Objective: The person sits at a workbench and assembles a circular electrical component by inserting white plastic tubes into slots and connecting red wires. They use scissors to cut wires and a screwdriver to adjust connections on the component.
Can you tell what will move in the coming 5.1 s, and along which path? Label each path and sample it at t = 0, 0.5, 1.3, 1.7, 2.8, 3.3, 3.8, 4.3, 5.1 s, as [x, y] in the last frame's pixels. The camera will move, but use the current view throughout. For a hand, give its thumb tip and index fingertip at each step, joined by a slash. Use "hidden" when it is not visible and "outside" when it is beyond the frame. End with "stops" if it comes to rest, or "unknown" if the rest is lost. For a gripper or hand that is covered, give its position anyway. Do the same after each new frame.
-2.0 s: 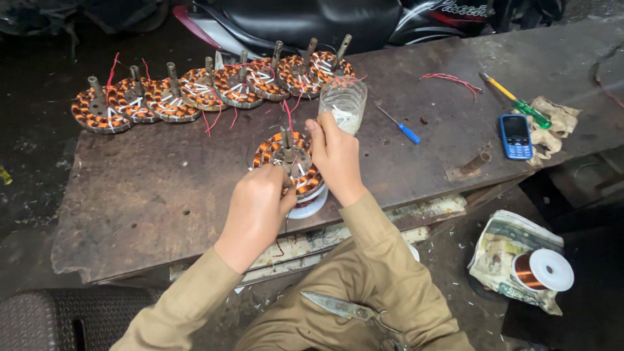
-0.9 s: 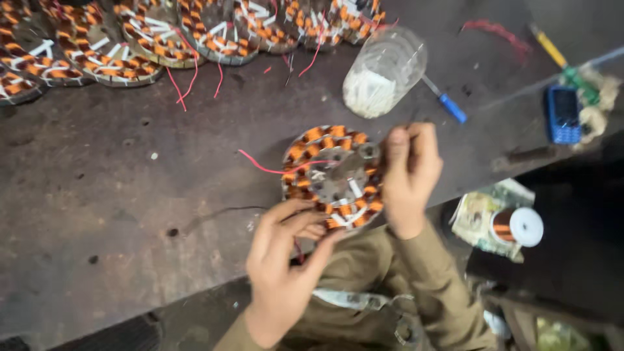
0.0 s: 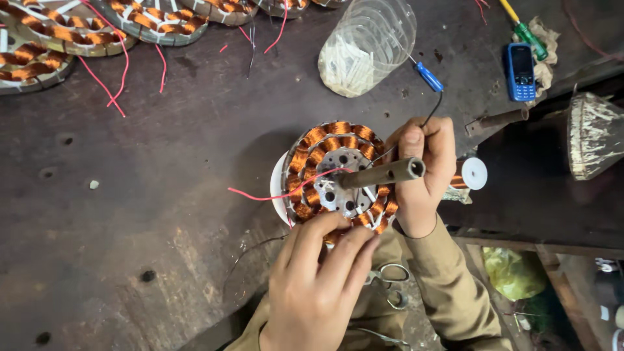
copper-wound fan stator with metal shaft: [341, 179] [340, 181] [340, 184] [336, 181] [316, 169] [343, 181] [343, 181] [342, 180] [338, 175]
thin white plastic sleeve tube: hidden hidden hidden [310, 249] [310, 249] [310, 249] [360, 281] [333, 260] [333, 243]
left hand: [370, 242]/[359, 228] [355, 238]/[341, 238] [342, 233]/[334, 222] [311, 206]/[336, 188] [298, 190]/[314, 169] [282, 250]/[262, 201] [312, 350]/[319, 337] [324, 234]/[325, 218] [320, 231]/[324, 212]
right hand: [412, 131]/[411, 138] [392, 123]/[389, 134] [351, 96]/[358, 100] [356, 110]/[360, 101] [343, 121]/[320, 113] [404, 167]/[409, 154] [344, 314]/[352, 304] [361, 259]/[367, 260] [338, 252]/[352, 261]

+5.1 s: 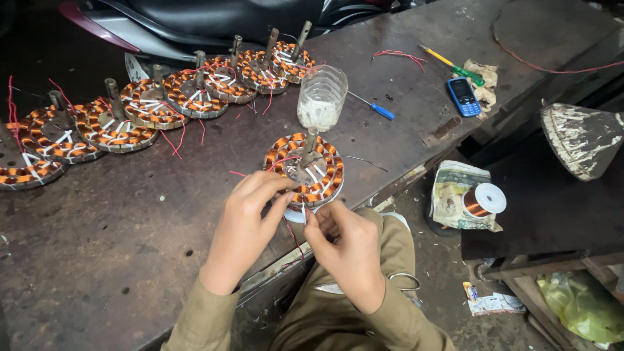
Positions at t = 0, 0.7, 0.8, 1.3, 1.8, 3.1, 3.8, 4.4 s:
left hand: [290, 198]/[291, 185] [296, 209]/[289, 171] [295, 209]/[287, 169] [297, 210]/[287, 183] [297, 208]/[286, 182] [292, 184]/[303, 176] [291, 180]/[290, 177] [294, 174]/[294, 169]
right hand: [309, 217]/[320, 224] [318, 214]/[324, 211] [317, 214]/[322, 211] [313, 216]/[320, 211] [306, 217]/[312, 209] [308, 198]/[317, 188] [309, 200]/[321, 191] [303, 189]/[314, 183]

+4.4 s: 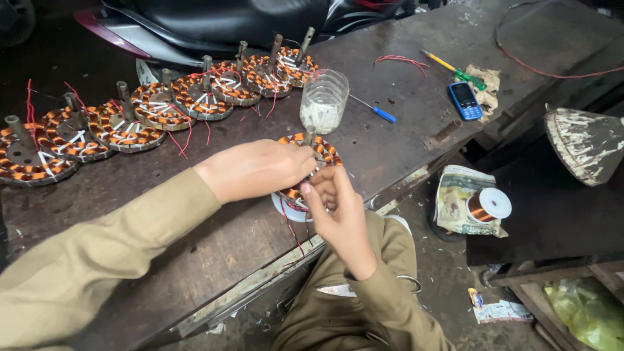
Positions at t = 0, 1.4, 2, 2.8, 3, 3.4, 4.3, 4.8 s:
copper-wound fan stator with metal shaft: [306, 169] [297, 171] [294, 170] [297, 169] [293, 169] [301, 170] stops
thin white plastic sleeve tube: hidden hidden hidden [282, 199] [279, 198] [291, 193] [304, 187] [291, 199]
left hand: [296, 173]/[295, 168] [287, 200]/[288, 209] [282, 193]/[277, 209] [275, 208]/[275, 204] [273, 210]/[274, 203] [283, 199]/[284, 193] [296, 196]/[296, 190] [281, 203]/[286, 200]
right hand: [304, 188]/[314, 183] [321, 144]/[319, 157] [315, 146]/[315, 158] [311, 155]/[317, 158] [332, 155]/[338, 144] [296, 188]/[291, 182] [320, 187]/[305, 167] [312, 176]/[294, 167]

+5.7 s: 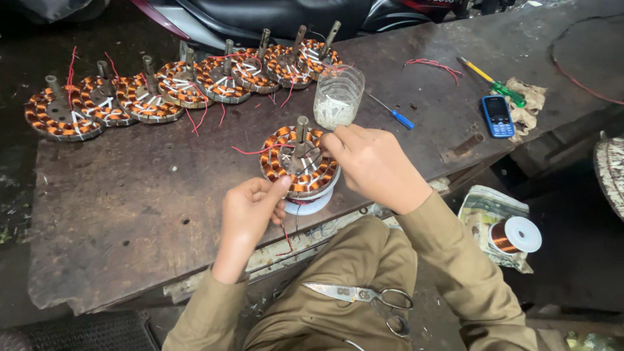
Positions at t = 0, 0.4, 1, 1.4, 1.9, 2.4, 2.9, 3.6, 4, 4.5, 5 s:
copper-wound fan stator with metal shaft: [299, 160] [297, 161] [294, 161] [296, 161] [297, 160] [297, 160] [298, 160] [306, 157] [402, 82] [366, 54] [341, 67]
thin white plastic sleeve tube: [282, 193] [281, 194] [278, 190] [282, 185] [286, 181] [290, 173] [293, 173] [299, 171] hidden hidden hidden
left hand: [284, 183]/[283, 197] [280, 182]/[276, 199] [273, 181]/[270, 195] [281, 179]/[275, 195] [280, 185]/[277, 192] [283, 176]/[267, 184] [282, 165]/[276, 153] [303, 141]/[301, 130] [433, 40]/[413, 29] [384, 31]/[378, 25] [356, 50]/[352, 37]
right hand: [341, 160]/[334, 145] [349, 160]/[340, 144] [342, 159]/[339, 146] [344, 151]/[338, 136] [338, 137]/[335, 123] [333, 121]/[334, 107] [374, 169]/[388, 154] [353, 274]/[360, 278] [357, 277]/[362, 279] [362, 245]/[370, 248] [367, 249]/[377, 250]

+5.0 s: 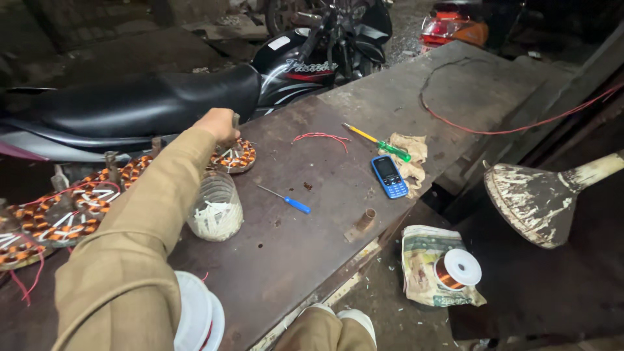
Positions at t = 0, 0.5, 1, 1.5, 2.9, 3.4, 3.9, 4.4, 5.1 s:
bunch of short red and black wires: [322, 136] [322, 136] [322, 136] [322, 136] [322, 136] [322, 136] [317, 156] [344, 137] [341, 141]
left hand: [241, 137]/[234, 125] [199, 293]/[180, 254] [212, 335]/[187, 278] outside/[172, 337] outside outside outside outside [132, 324]/[135, 303]
right hand: [316, 341]/[328, 337] outside outside outside [293, 236]/[289, 220] [274, 206]/[276, 194] [305, 159]/[306, 152] [336, 130]/[335, 127] [336, 153]/[339, 157]

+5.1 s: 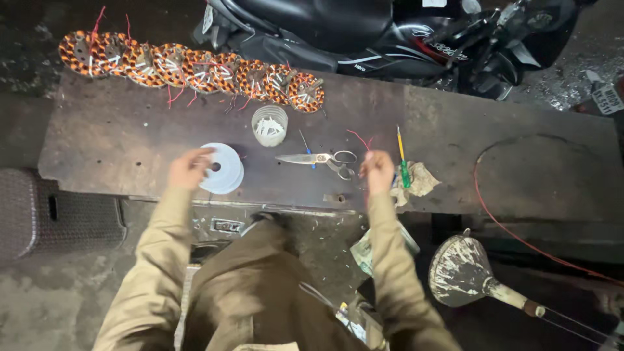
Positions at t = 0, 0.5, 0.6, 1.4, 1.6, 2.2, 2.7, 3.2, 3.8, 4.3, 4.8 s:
bunch of short red and black wires: [369, 151] [282, 245] [260, 246] [189, 191] [184, 189] [97, 154] [69, 199] [50, 224] [95, 251] [129, 284] [112, 217]
left hand: [208, 157]/[213, 147] [270, 260]/[271, 257] [245, 251]/[245, 246] [170, 166]/[159, 164] [178, 161]/[169, 156] [104, 148]/[100, 140] [86, 187]/[80, 173] [73, 205]/[55, 193] [128, 225]/[119, 219] [159, 250]/[154, 246] [97, 163]/[96, 165]
right hand: [368, 150]/[368, 154] [288, 243]/[284, 243] [270, 247]/[270, 244] [209, 225]/[207, 224] [206, 221]/[206, 219] [139, 130]/[145, 129] [114, 198]/[116, 195] [103, 217]/[106, 214] [139, 233]/[142, 225] [157, 264]/[164, 259] [184, 223]/[182, 222]

